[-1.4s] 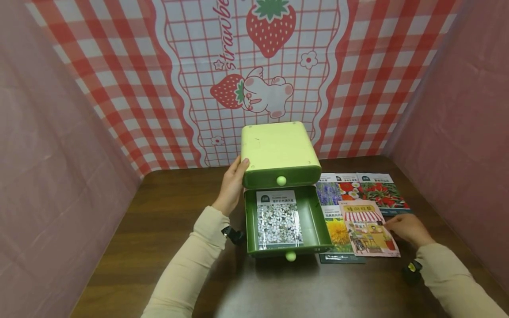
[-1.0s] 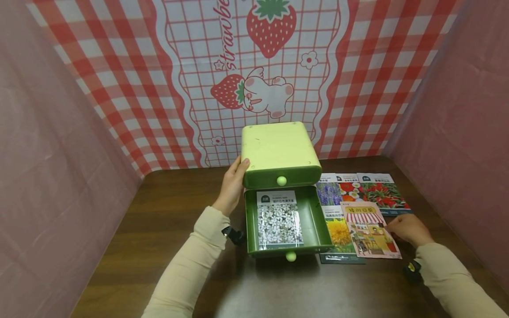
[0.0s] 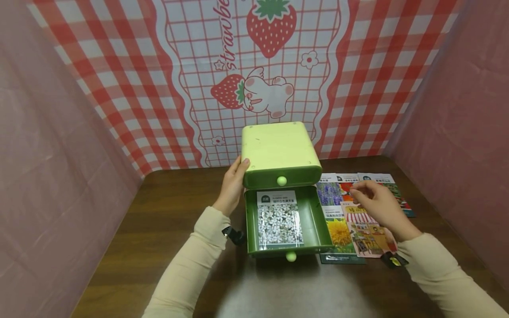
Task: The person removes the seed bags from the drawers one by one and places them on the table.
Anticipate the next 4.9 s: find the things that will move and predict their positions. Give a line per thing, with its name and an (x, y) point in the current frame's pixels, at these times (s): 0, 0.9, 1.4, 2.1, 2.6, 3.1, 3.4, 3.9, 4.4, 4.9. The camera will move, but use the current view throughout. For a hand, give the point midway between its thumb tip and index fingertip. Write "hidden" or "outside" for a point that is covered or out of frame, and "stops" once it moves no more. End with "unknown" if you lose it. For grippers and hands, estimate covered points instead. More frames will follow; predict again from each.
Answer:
right hand: (353, 191) (290, 208) (288, 210) (289, 202) (289, 197) (290, 195) (289, 195) (288, 195) (289, 192) (291, 189)

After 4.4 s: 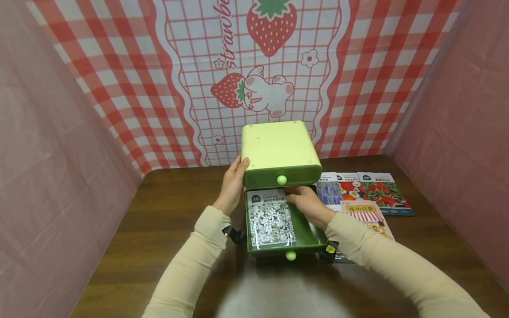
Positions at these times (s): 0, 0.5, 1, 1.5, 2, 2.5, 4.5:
white flower seed packet: (270, 219) (270, 219) (270, 220) (271, 219) (277, 218) (289, 219) hidden
right hand: (289, 191) (291, 188) (292, 201) (291, 212) (295, 204) (307, 204) unknown

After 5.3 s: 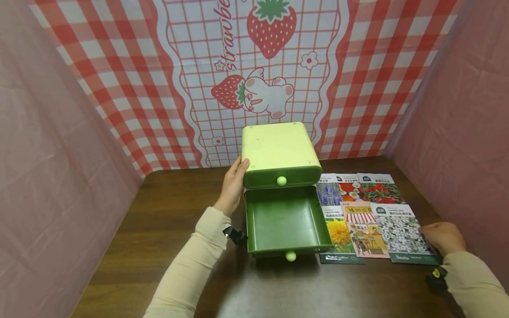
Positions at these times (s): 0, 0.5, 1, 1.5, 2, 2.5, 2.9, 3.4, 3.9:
green drawer with round knob: (287, 223) (287, 223) (287, 223) (287, 223) (287, 223) (287, 223) (287, 224) (286, 215) (284, 204)

